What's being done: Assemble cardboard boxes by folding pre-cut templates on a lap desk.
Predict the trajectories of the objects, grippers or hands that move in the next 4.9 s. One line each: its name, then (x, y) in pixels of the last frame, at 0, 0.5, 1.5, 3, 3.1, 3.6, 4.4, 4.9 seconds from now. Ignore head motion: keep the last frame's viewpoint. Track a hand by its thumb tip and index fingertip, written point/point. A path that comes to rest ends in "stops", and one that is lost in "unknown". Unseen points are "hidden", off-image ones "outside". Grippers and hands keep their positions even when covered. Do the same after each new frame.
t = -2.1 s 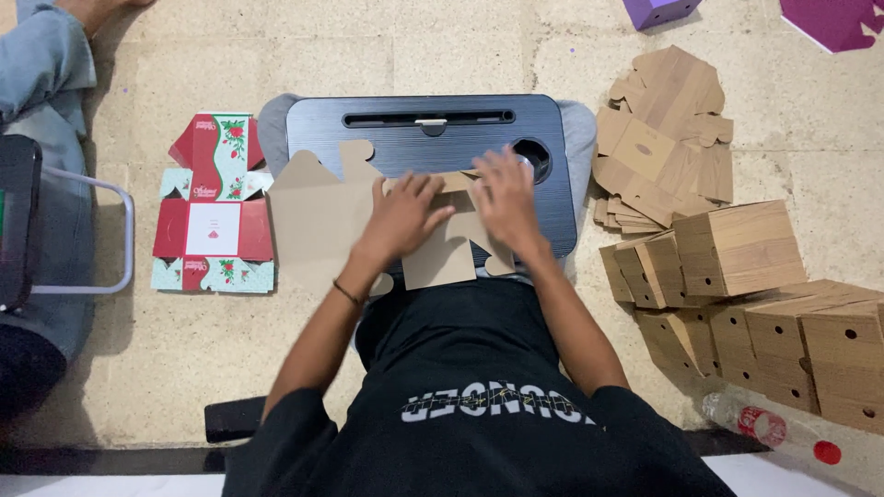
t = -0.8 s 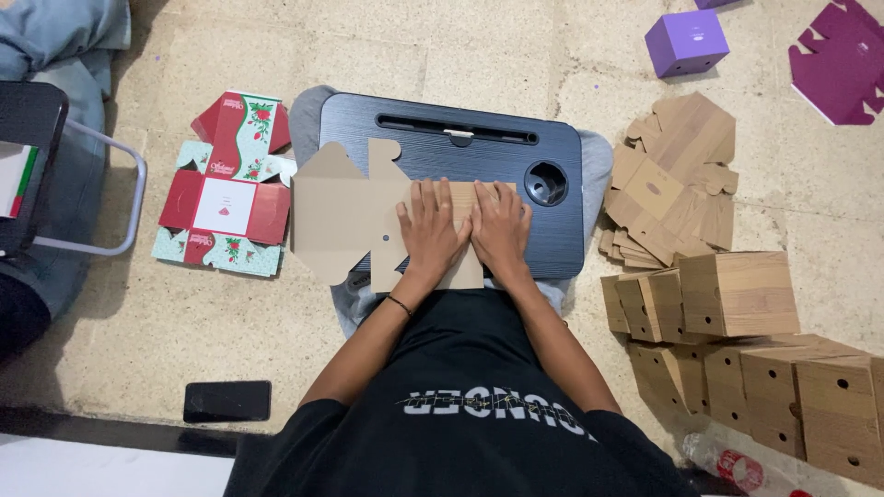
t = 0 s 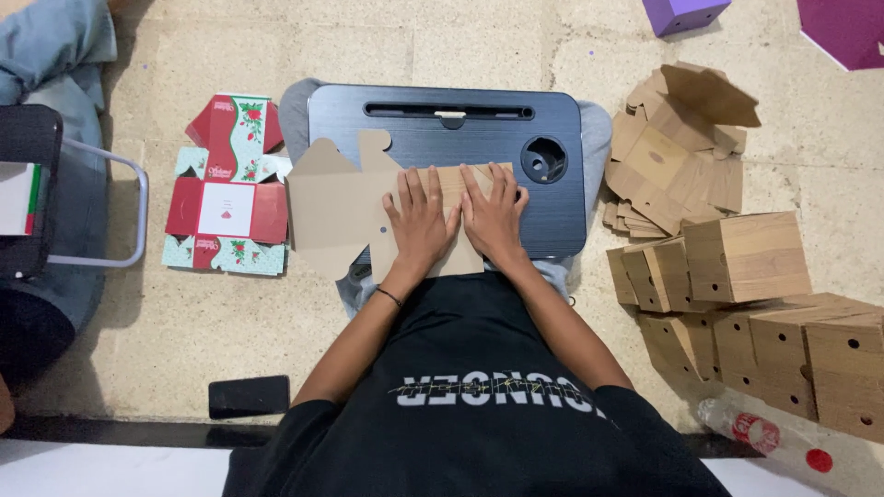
brown wood-grain cardboard box template: (401, 214) (407, 215) (409, 221) stops
left hand: (458, 209)/(432, 170) (403, 160)/(374, 120) (403, 208)/(379, 179) (351, 193)/(352, 195) (373, 202)/(362, 189) (401, 207)/(372, 181) (387, 210)/(362, 183) (385, 219)/(355, 187)
right hand: (466, 194)/(462, 167) (435, 199)/(438, 167) (414, 205)/(403, 174) (413, 206)/(406, 176) (414, 206)/(405, 176) (407, 211)/(397, 181) (394, 209)/(385, 178) (410, 213)/(403, 181)

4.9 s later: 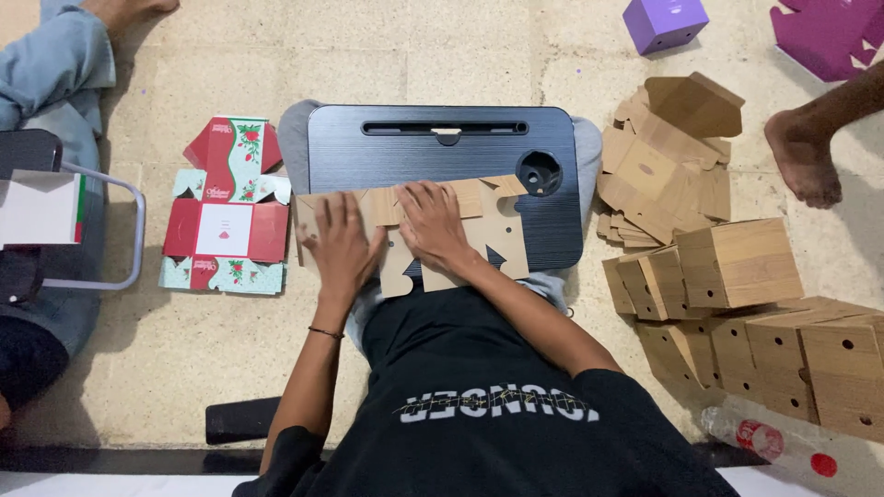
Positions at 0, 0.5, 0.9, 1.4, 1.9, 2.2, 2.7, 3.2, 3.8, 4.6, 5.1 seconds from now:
left hand: (379, 229)/(349, 198) (358, 242)/(340, 200) (345, 240)/(333, 197) (364, 239)/(357, 194) (361, 236)/(351, 193) (370, 237)/(363, 193) (395, 221)/(359, 180) (392, 225)/(361, 189) (496, 255)/(483, 239) (480, 251)/(470, 236) (474, 250)/(462, 232)
right hand: (404, 222)/(397, 191) (399, 231)/(394, 195) (408, 228)/(399, 189) (391, 230)/(377, 191) (400, 231)/(387, 192) (396, 231)/(380, 192) (510, 292)/(512, 244) (510, 233)/(515, 218) (493, 239)/(509, 216) (506, 251)/(543, 192) (505, 250)/(536, 192)

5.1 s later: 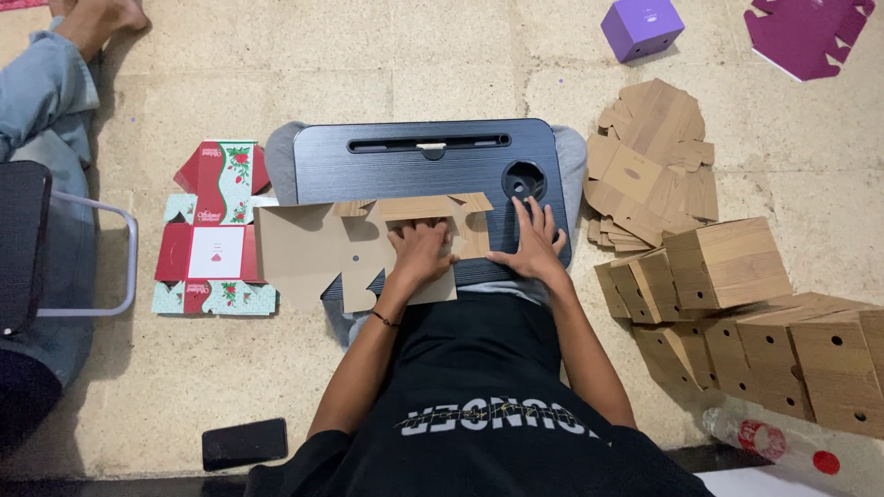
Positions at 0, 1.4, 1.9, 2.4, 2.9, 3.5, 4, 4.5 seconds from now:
left hand: (454, 258)/(442, 241) (460, 260)/(444, 245) (455, 261)/(442, 245) (451, 267)/(445, 250) (430, 287)/(424, 264) (419, 248)/(418, 230) (437, 259)/(435, 236) (410, 265)/(407, 238)
right hand: (485, 257)/(513, 198) (482, 259)/(507, 197) (479, 261)/(508, 198) (480, 260)/(492, 215) (490, 228)/(493, 228) (476, 242)/(491, 210) (447, 256)/(466, 224) (453, 257)/(463, 218)

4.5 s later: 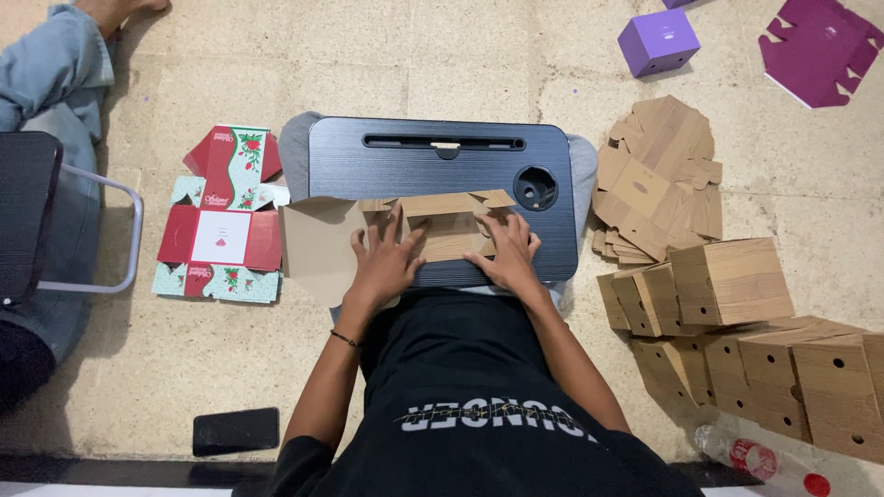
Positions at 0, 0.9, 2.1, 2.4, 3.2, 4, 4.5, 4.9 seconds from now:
brown wood-grain cardboard box template: (392, 242) (397, 233) (399, 233) (398, 233) (398, 233) (404, 226) stops
left hand: (424, 259)/(421, 232) (435, 258)/(417, 209) (423, 259)/(413, 208) (438, 259)/(411, 202) (426, 259)/(407, 204) (387, 306)/(403, 253) (401, 253)/(377, 225) (392, 266)/(381, 229)
right hand: (466, 255)/(478, 216) (460, 257)/(474, 213) (465, 258)/(478, 206) (444, 258)/(474, 200) (453, 261)/(463, 211) (476, 221)/(480, 212) (415, 257)/(419, 236) (415, 264)/(411, 229)

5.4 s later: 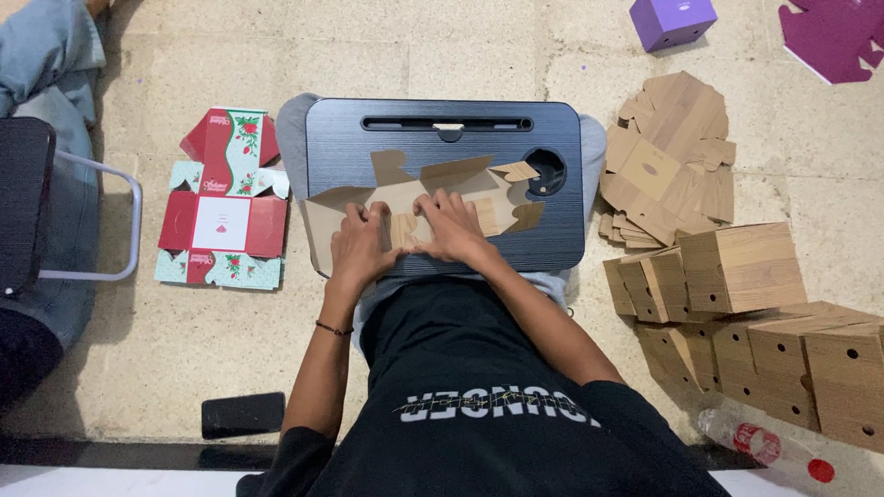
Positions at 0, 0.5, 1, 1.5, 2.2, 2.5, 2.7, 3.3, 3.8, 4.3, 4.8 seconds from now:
left hand: (400, 254)/(386, 213) (402, 254)/(387, 214) (400, 255)/(384, 214) (398, 256)/(384, 213) (368, 253)/(361, 246) (392, 256)/(374, 221) (385, 251)/(377, 215) (367, 263)/(311, 195) (376, 256)/(301, 196) (377, 254)/(302, 197) (363, 251)/(295, 192)
right hand: (413, 252)/(416, 215) (417, 253)/(417, 215) (414, 253)/(416, 216) (413, 254)/(407, 203) (416, 231)/(404, 223) (402, 248)/(400, 210) (388, 260)/(395, 204) (400, 255)/(399, 196) (387, 255)/(394, 187) (379, 255)/(390, 182) (390, 254)/(394, 183)

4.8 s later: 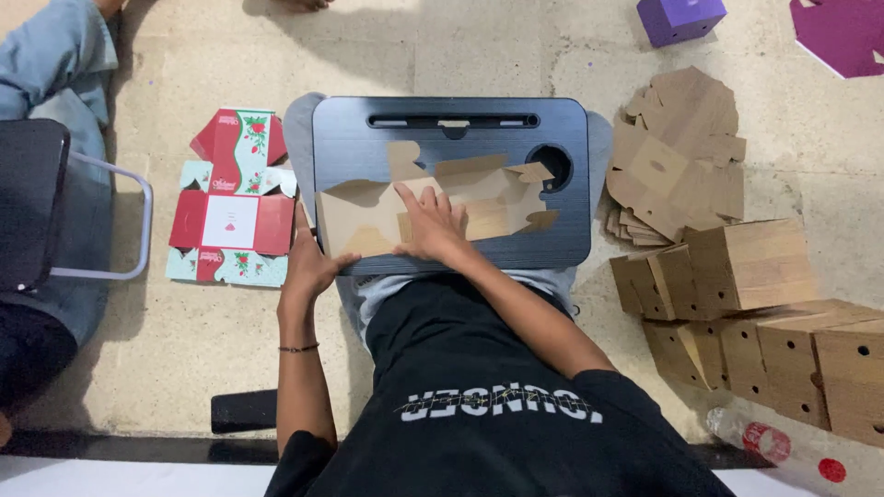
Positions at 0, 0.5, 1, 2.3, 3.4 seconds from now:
left hand: (367, 251)/(299, 192) (373, 252)/(305, 194) (416, 249)/(403, 210) (457, 249)/(469, 244) (456, 242)/(472, 238)
right hand: (394, 253)/(397, 183) (400, 252)/(399, 189) (479, 227)/(476, 211) (473, 243)/(470, 242) (482, 235)/(473, 236)

